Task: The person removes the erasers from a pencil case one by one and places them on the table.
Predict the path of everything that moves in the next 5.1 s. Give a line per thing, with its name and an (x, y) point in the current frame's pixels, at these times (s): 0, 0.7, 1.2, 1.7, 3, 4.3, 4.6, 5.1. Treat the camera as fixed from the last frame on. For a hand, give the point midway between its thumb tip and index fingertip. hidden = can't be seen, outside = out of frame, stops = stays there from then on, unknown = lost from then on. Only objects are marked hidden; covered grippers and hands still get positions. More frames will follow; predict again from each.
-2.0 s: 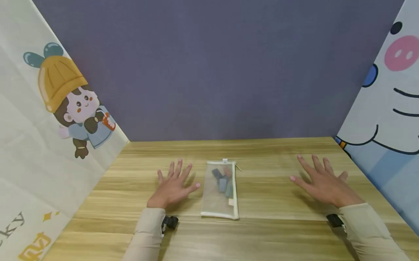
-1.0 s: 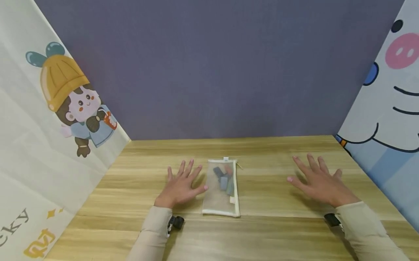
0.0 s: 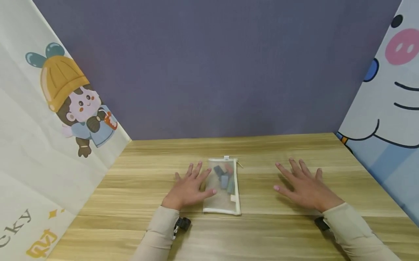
left hand: (214, 181) (215, 183) (218, 185) (222, 182) (233, 177) stops
right hand: (279, 176) (275, 179) (271, 179) (264, 183) (249, 173) (243, 169) stops

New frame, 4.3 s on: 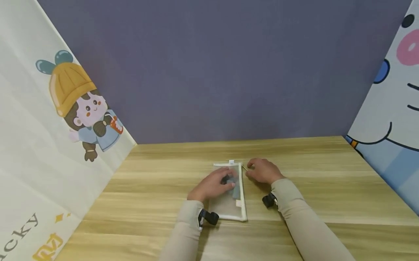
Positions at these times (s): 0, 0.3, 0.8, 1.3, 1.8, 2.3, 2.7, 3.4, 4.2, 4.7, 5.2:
right hand: (249, 170) (249, 170) (247, 169) (248, 170) (248, 172) (248, 175) (249, 175) (249, 179) (250, 185) (251, 190) (250, 191)

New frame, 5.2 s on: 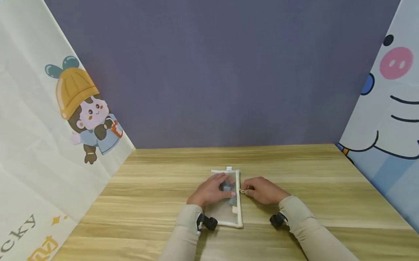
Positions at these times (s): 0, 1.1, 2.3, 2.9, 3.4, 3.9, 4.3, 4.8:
right hand: (246, 194) (246, 193) (248, 204) (248, 209) (250, 213) (249, 213) (250, 215) (252, 223)

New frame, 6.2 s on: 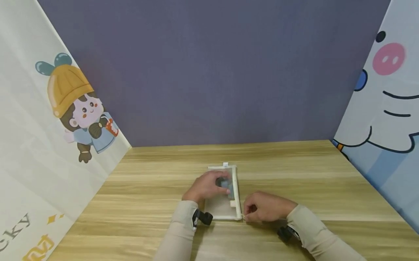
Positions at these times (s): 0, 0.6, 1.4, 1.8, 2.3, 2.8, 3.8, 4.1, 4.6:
right hand: (249, 222) (247, 220) (246, 211) stops

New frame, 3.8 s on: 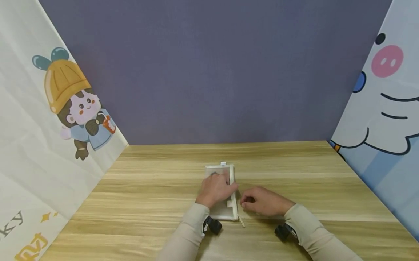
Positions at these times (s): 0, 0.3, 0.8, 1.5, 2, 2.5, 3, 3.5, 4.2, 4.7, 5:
left hand: (233, 188) (231, 186) (229, 188) (224, 191) (220, 187) (221, 188) (221, 187) (216, 188) stops
right hand: (244, 209) (244, 208) (245, 209) (244, 208) (246, 208) (245, 207) (245, 207) (245, 206) (243, 202) (241, 196) (239, 194)

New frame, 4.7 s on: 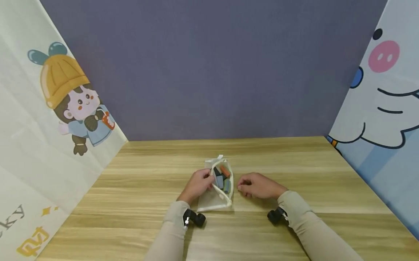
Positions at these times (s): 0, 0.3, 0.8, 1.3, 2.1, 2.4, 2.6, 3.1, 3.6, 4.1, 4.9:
right hand: (240, 191) (238, 188) (232, 185) (235, 185) (231, 186) (231, 186) (231, 186) (231, 185) (231, 185) (233, 186) (236, 188)

